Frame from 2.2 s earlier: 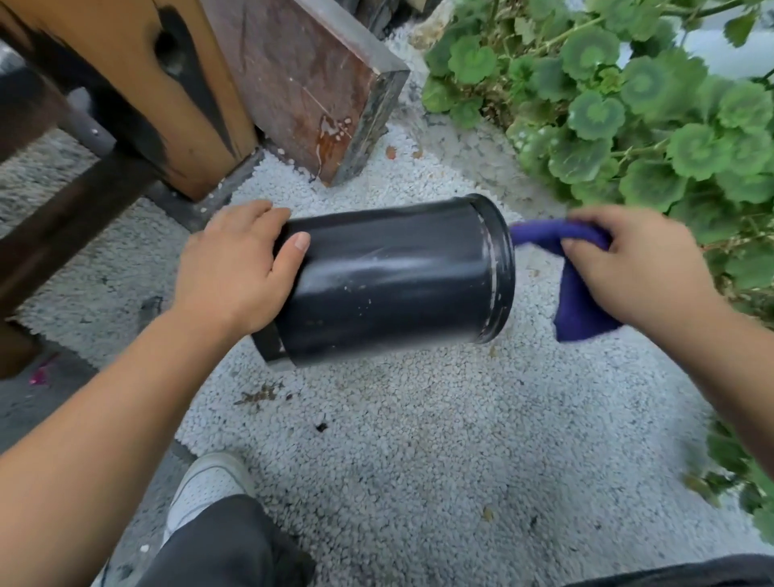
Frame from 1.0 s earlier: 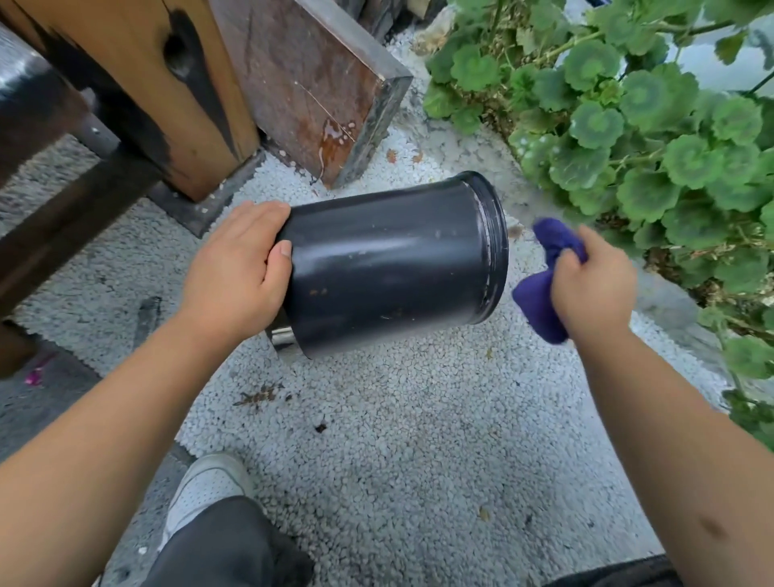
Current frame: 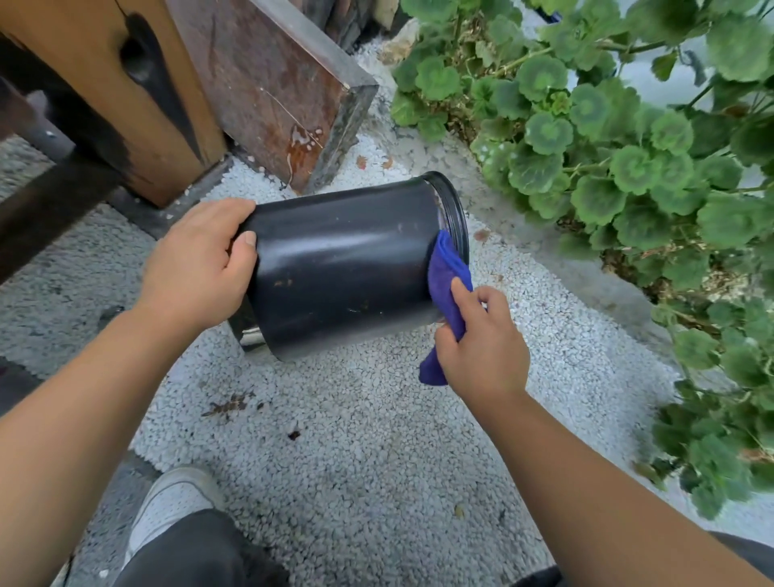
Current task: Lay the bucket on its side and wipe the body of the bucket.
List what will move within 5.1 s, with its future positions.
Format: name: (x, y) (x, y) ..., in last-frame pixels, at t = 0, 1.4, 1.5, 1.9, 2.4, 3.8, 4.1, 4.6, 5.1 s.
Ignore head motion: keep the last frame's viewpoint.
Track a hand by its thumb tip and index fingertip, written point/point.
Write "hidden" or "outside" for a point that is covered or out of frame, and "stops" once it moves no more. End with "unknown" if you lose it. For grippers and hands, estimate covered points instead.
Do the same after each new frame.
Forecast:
black bucket with silver rim: (351, 264) (348, 314) (349, 307) (347, 300) (352, 292) (348, 297) (343, 296) (348, 288) (349, 292)
purple towel: (445, 300) (469, 324) (467, 314) (447, 272) (297, 279) (417, 253) (387, 255) (337, 334) (404, 355)
left hand: (248, 234)/(256, 212) (271, 250)/(252, 218) (268, 237)/(252, 213) (268, 284)/(257, 248) (260, 284)/(253, 243) (299, 278)/(279, 236) (297, 269)/(278, 231) (289, 261)/(283, 227) (287, 263)/(271, 222)
right hand: (444, 327)/(452, 287) (448, 294)/(449, 294) (448, 282)/(445, 276) (443, 239)/(442, 198) (311, 310)/(304, 269) (400, 213)/(410, 207) (374, 240)/(387, 227) (366, 337)/(363, 323) (429, 368)/(412, 364)

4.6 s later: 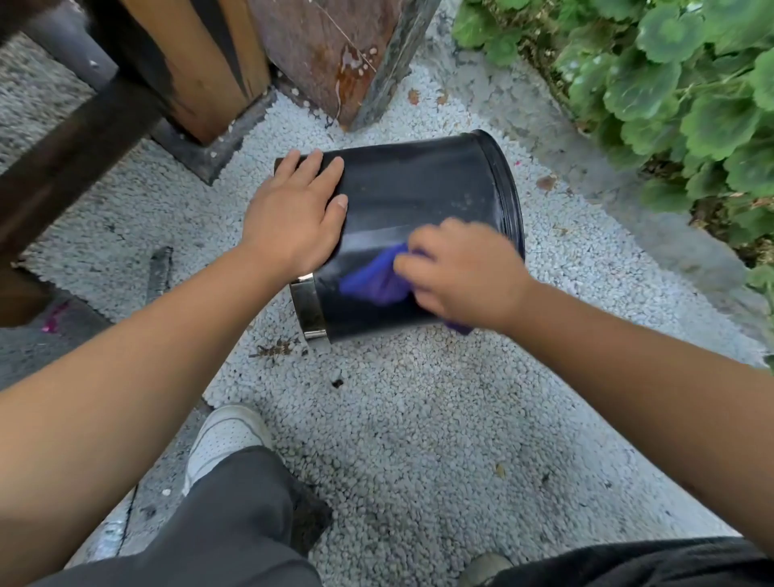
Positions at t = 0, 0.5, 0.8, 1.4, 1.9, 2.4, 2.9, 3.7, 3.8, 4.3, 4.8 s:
black bucket with silver rim: (402, 232) (402, 237) (397, 236) (411, 250) (394, 243) (374, 225) (368, 226) (374, 230) stops
purple towel: (389, 281) (460, 308) (540, 350) (588, 250) (560, 207) (512, 149) (457, 222) (475, 198) (498, 149) (479, 200) (490, 195)
left hand: (341, 198)/(333, 162) (338, 201)/(320, 156) (312, 293)/(267, 242) (291, 134)/(325, 137) (271, 79)/(271, 92) (284, 164)/(284, 118) (277, 157)/(271, 127) (280, 167)/(271, 138) stops
right hand: (421, 285)/(417, 271) (487, 323)/(468, 318) (533, 337)/(523, 299) (580, 230)/(557, 223) (560, 180)/(545, 168) (535, 71)/(537, 59) (442, 159)/(441, 159) (497, 181)/(478, 173) (559, 163)/(555, 166) (439, 149)/(416, 148) (443, 160)/(462, 151)

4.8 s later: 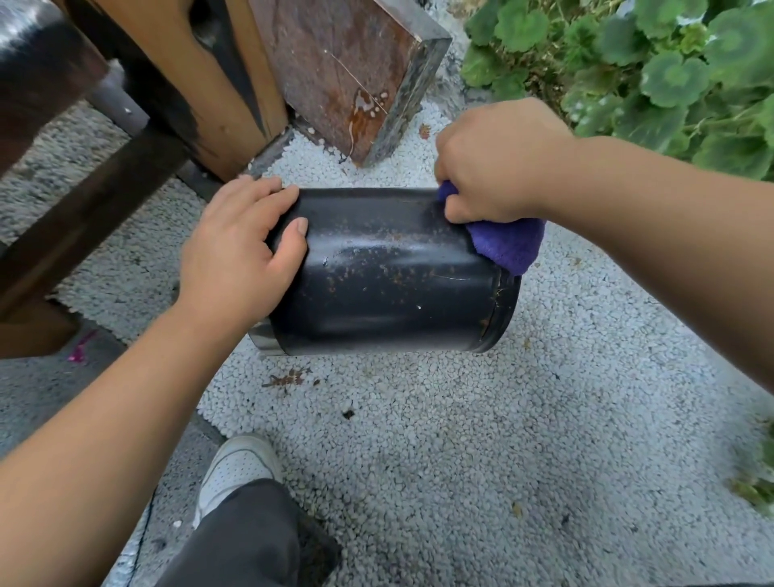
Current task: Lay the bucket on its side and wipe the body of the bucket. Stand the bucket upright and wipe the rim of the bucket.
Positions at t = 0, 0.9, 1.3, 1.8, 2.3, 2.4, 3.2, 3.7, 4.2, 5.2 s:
black bucket with silver rim: (385, 269) (384, 257) (378, 251) (377, 247) (381, 253) (377, 254) (358, 236) (358, 238) (367, 250) (420, 247)
purple towel: (498, 234) (430, 284) (600, 202) (436, 314) (512, 161) (470, 181) (491, 322) (513, 326) (480, 348) (521, 394)
left hand: (293, 216)/(283, 187) (294, 196)/(288, 174) (292, 174)/(290, 161) (289, 176)/(291, 164) (293, 176)/(293, 164) (291, 177)/(291, 173) (289, 274)/(265, 267) unknown
right hand: (451, 201)/(470, 192) (431, 315)/(413, 315) (594, 153)/(599, 140) (413, 356)/(397, 349) (513, 147)/(520, 120) (476, 201)/(479, 174) (485, 291)/(466, 258) (502, 298)/(490, 294) (466, 326)/(450, 319) (505, 317)/(492, 313)

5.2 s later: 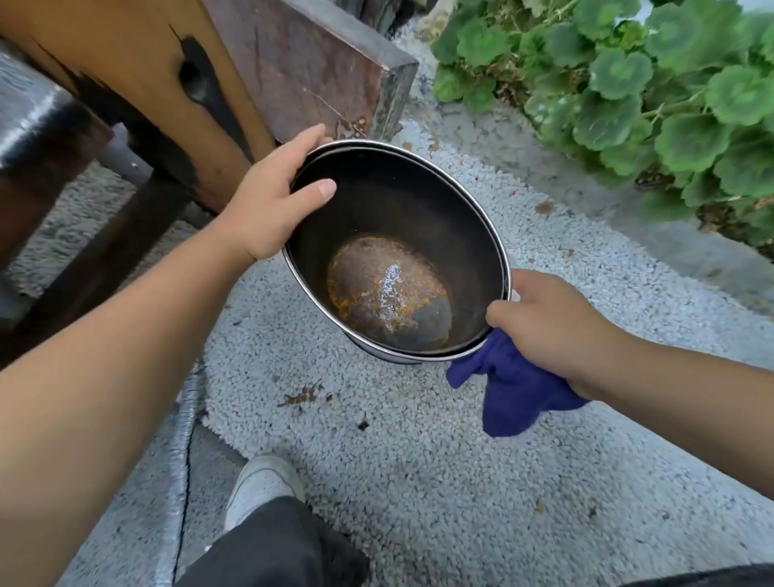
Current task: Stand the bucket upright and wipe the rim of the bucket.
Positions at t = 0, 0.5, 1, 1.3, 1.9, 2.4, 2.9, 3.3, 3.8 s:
black bucket with silver rim: (397, 252) (392, 227) (411, 190) (411, 171) stops
purple towel: (515, 381) (554, 284) (570, 182) (637, 176) (464, 186) (518, 165) (414, 213) (434, 174) (419, 183)
left hand: (335, 185)/(321, 136) (304, 143)/(274, 112) (343, 162)/(282, 135) (373, 164)/(338, 93) (455, 173)/(457, 152) (452, 235)/(441, 228) (475, 140)/(470, 124) outside/(439, 50) (425, 146)/(475, 26)
right hand: (491, 310)/(480, 308) (505, 224)/(512, 227) (502, 131)/(513, 138) (622, 85)/(618, 78) (494, 173)/(505, 84) (570, 92)/(574, 5) (517, 239)/(493, 214) (503, 207)/(450, 270) (449, 200)/(388, 225)

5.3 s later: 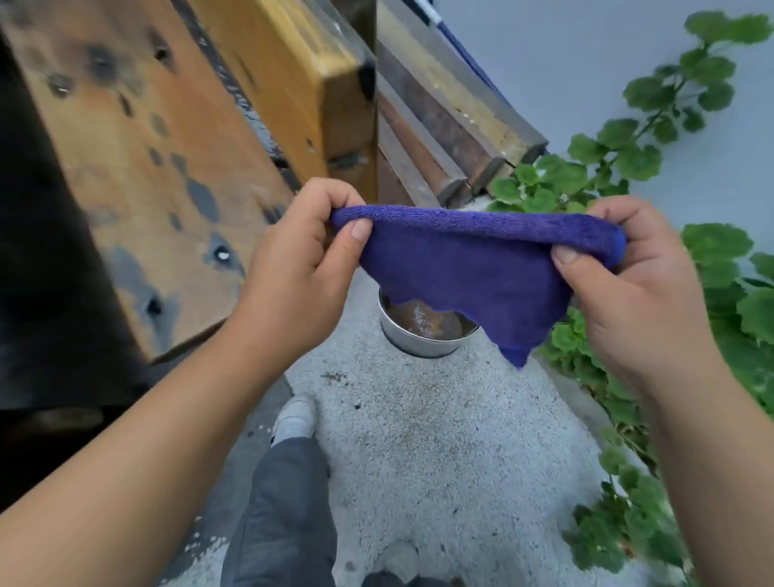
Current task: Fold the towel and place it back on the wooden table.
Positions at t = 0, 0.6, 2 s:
purple towel: (479, 269) hidden outside

